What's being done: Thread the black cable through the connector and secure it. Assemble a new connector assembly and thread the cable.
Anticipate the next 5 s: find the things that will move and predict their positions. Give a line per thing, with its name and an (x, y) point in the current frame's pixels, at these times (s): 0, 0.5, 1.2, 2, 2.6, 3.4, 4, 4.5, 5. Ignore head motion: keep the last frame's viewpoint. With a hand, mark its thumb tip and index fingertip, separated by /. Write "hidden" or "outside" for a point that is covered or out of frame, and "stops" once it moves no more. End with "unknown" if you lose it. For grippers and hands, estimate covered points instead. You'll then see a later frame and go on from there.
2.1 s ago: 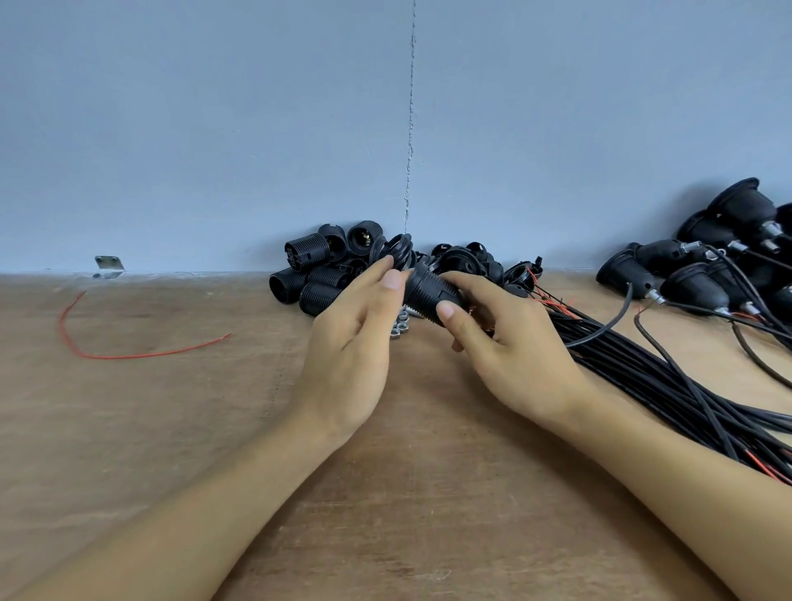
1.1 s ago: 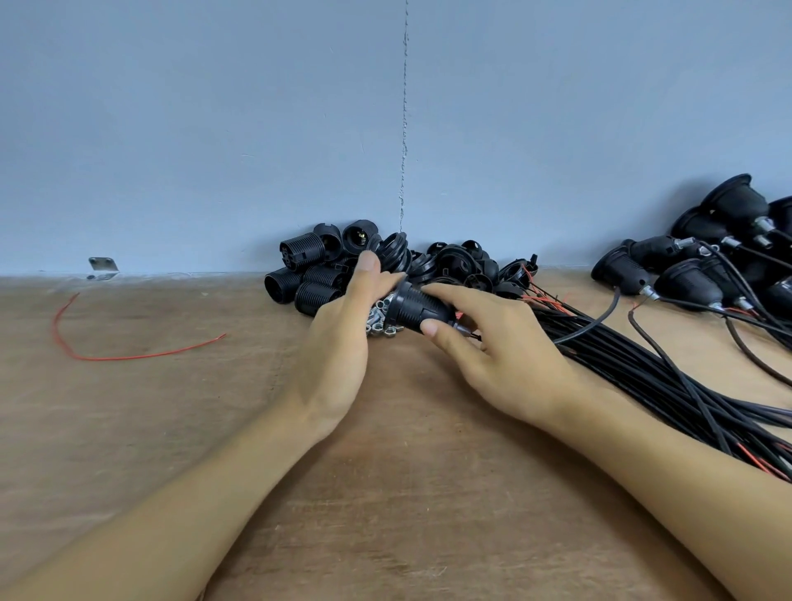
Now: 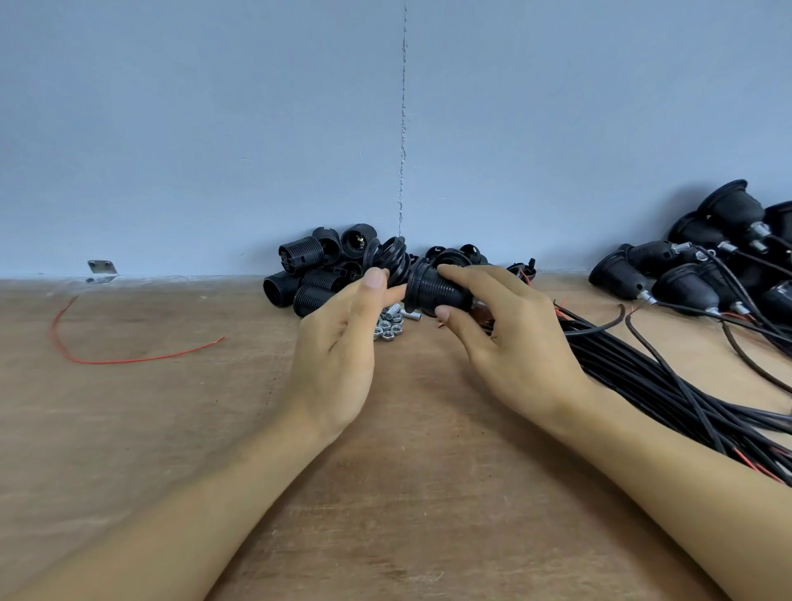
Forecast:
assembled black lamp holder with cable: (436, 289) (421, 287) (516, 192) (430, 170) (542, 248) (617, 275) (615, 279) stops
left hand: (374, 271)/(410, 281) (366, 259)/(429, 276) (400, 287)/(440, 323) (444, 343)/(445, 351) (441, 355)/(448, 373) stops
right hand: (443, 305)/(442, 263) (432, 308)/(423, 266) (539, 178)/(554, 170) (467, 157)/(479, 167) (555, 226)/(569, 235) (563, 298)/(577, 292) (560, 288)/(539, 272) (609, 309)/(598, 320) (483, 312)/(483, 306)

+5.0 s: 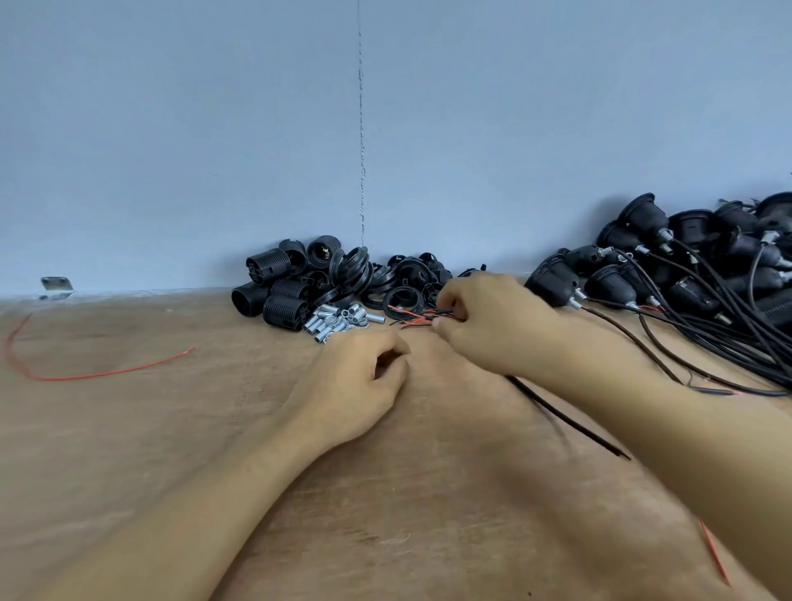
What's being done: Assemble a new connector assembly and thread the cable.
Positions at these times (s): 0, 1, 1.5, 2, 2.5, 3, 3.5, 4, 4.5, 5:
left hand: (405, 356)/(410, 365) (336, 332)/(337, 313) (360, 327)/(367, 320) (345, 326)/(346, 322) (350, 319)/(354, 320) (369, 324)/(370, 320) (373, 332)/(379, 316) (376, 334)/(376, 316) (375, 330)/(379, 309) (383, 332)/(385, 316)
right hand: (439, 312)/(440, 307) (368, 326)/(361, 315) (384, 319)/(381, 319) (377, 323)/(377, 320) (379, 332)/(377, 328) (385, 331)/(379, 328) (386, 331)/(383, 327) (386, 324)/(383, 327) (388, 304)/(389, 353) (391, 308)/(389, 327)

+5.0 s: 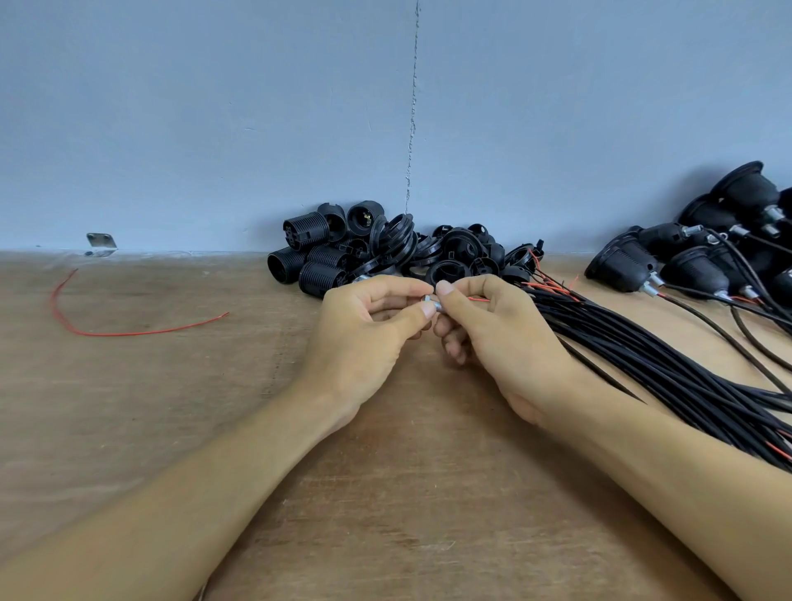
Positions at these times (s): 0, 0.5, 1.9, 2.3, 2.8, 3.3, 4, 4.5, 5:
left hand: (429, 308)/(431, 290) (418, 297)/(419, 279) (436, 305)/(436, 287) (423, 302)/(418, 284) (427, 304)/(426, 287) (431, 303)/(426, 286) (436, 305)/(430, 292) (437, 305)/(428, 293) (446, 313)/(440, 299)
right hand: (439, 281)/(434, 303) (433, 296)/(424, 303) (439, 274)/(438, 308) (431, 288)/(426, 301) (440, 276)/(435, 315) (444, 268)/(434, 312) (443, 274)/(438, 316) (443, 277)/(439, 324) (448, 271)/(444, 331)

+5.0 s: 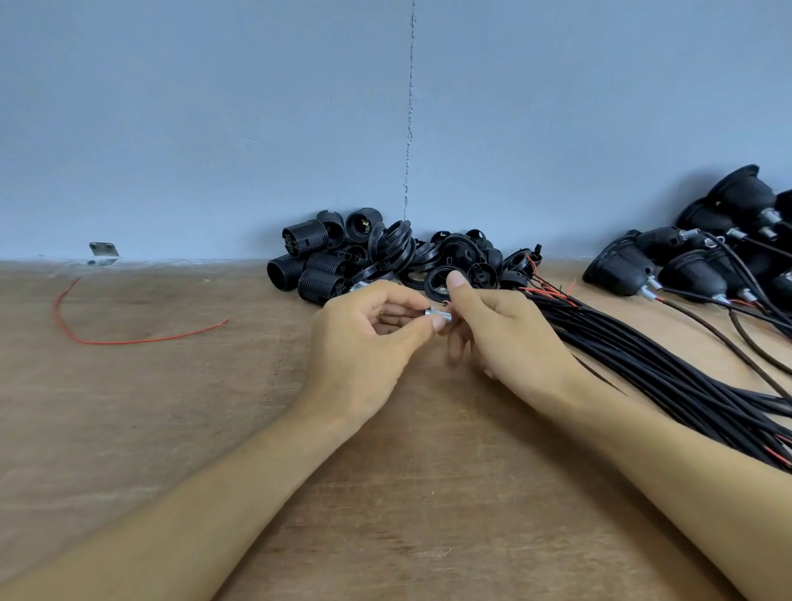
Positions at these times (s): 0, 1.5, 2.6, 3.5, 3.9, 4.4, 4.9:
threaded metal tube: (439, 315) (425, 321) (459, 278) (448, 282) (472, 286) (426, 318) (452, 337)
small metal nut: (431, 313) (423, 321) (457, 278) (445, 282) (469, 286) (426, 318) (450, 338)
black threaded socket body: (321, 286) (326, 277) (400, 277) (405, 307) (387, 317) (395, 331) (395, 331)
left hand: (442, 319)/(436, 306) (359, 295)/(344, 274) (408, 283)/(399, 254) (411, 289)/(410, 282) (412, 321)/(396, 288) (430, 328)/(438, 300) (449, 345)/(455, 339)
right hand: (444, 277)/(441, 337) (436, 314)/(437, 320) (474, 277)/(462, 272) (459, 281)/(457, 276) (481, 283)/(478, 286) (436, 316)/(424, 317) (465, 299)/(472, 289)

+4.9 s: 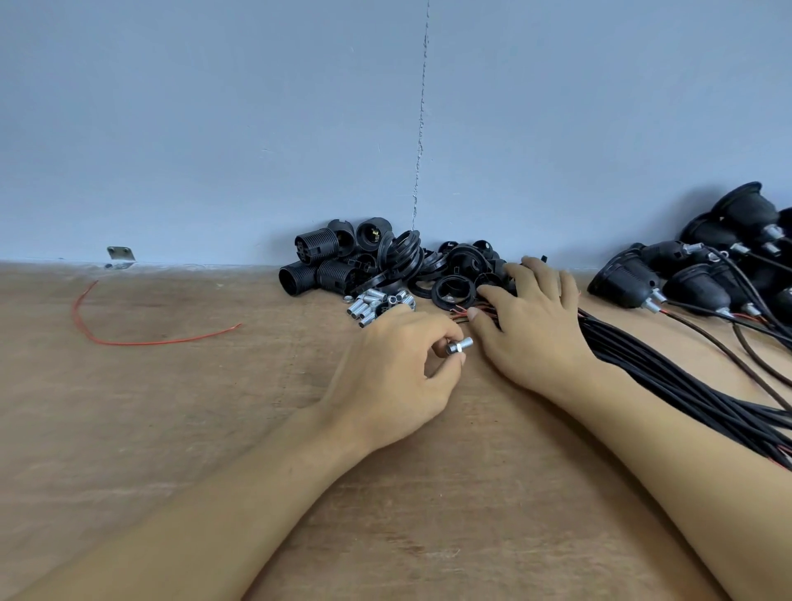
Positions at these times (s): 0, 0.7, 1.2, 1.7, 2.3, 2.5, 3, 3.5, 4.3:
threaded metal tube: (460, 344) (436, 316) (429, 302) (428, 301) (425, 311) (424, 312) (431, 316) (437, 315) (436, 308)
small metal nut: (458, 346) (430, 319) (430, 310) (431, 301) (433, 310) (432, 311) (436, 316) (444, 315) (438, 308)
black domed socket cap: hidden (485, 273) (451, 303) (447, 306) (449, 308) (447, 309) (450, 318) (461, 316) (451, 312)
left hand: (457, 352)/(463, 347) (431, 327)/(437, 304) (422, 296)/(429, 292) (418, 299)/(431, 293) (421, 316)/(430, 308) (421, 317)/(429, 309) (423, 316)/(434, 311) (429, 315)/(442, 310) (425, 308)/(436, 310)
right hand: (472, 308)/(479, 298) (467, 284)/(478, 265) (462, 298)/(435, 282) (460, 307)/(434, 288) (460, 276)/(443, 323) (455, 290)/(454, 339) (458, 290)/(433, 297) (458, 273)/(472, 351) (459, 281)/(446, 284)

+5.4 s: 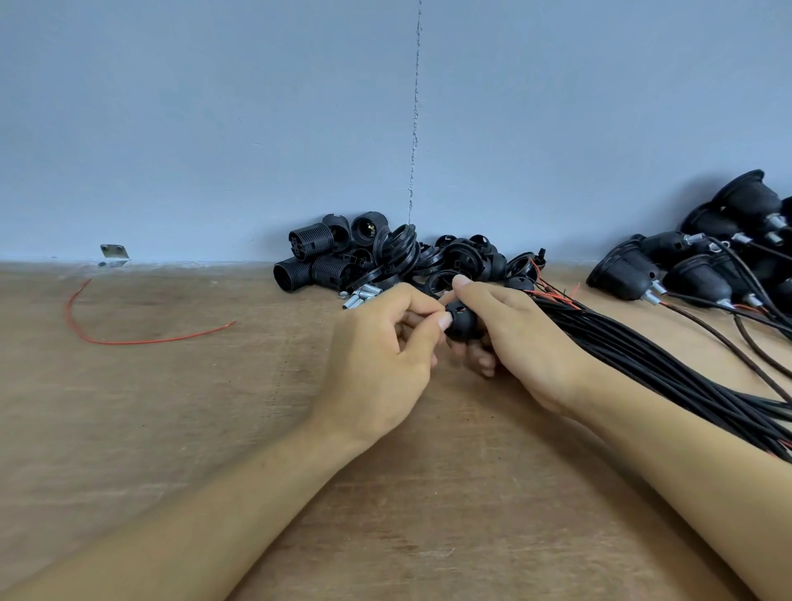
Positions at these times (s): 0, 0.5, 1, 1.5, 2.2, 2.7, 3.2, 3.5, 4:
threaded metal tube: hidden (436, 308) (421, 293) (437, 339) hidden hidden hidden hidden hidden
small metal nut: hidden (439, 308) (428, 297) (442, 335) hidden hidden hidden hidden hidden
black domed socket cap: (462, 321) (454, 311) (441, 311) (457, 327) (433, 325) (461, 365) (428, 341) (436, 352) (433, 343)
black two-core cable: hidden hidden hidden (505, 313) (464, 290) (493, 364) (447, 319) (476, 293) (540, 245)
left hand: (438, 315)/(445, 321) (428, 309)/(434, 302) (434, 308)/(430, 279) (456, 338)/(463, 297) (439, 341)/(432, 335) (533, 369)/(473, 367) (468, 326)/(439, 361) (471, 333)/(435, 366) (465, 335)/(452, 323)
right hand: (454, 278)/(434, 316) (452, 275)/(425, 298) (448, 291)/(429, 297) (509, 319)/(505, 310) (466, 292)/(452, 290) (497, 263)/(491, 255) (450, 283)/(435, 284) (482, 258)/(472, 280) (500, 249)/(481, 274)

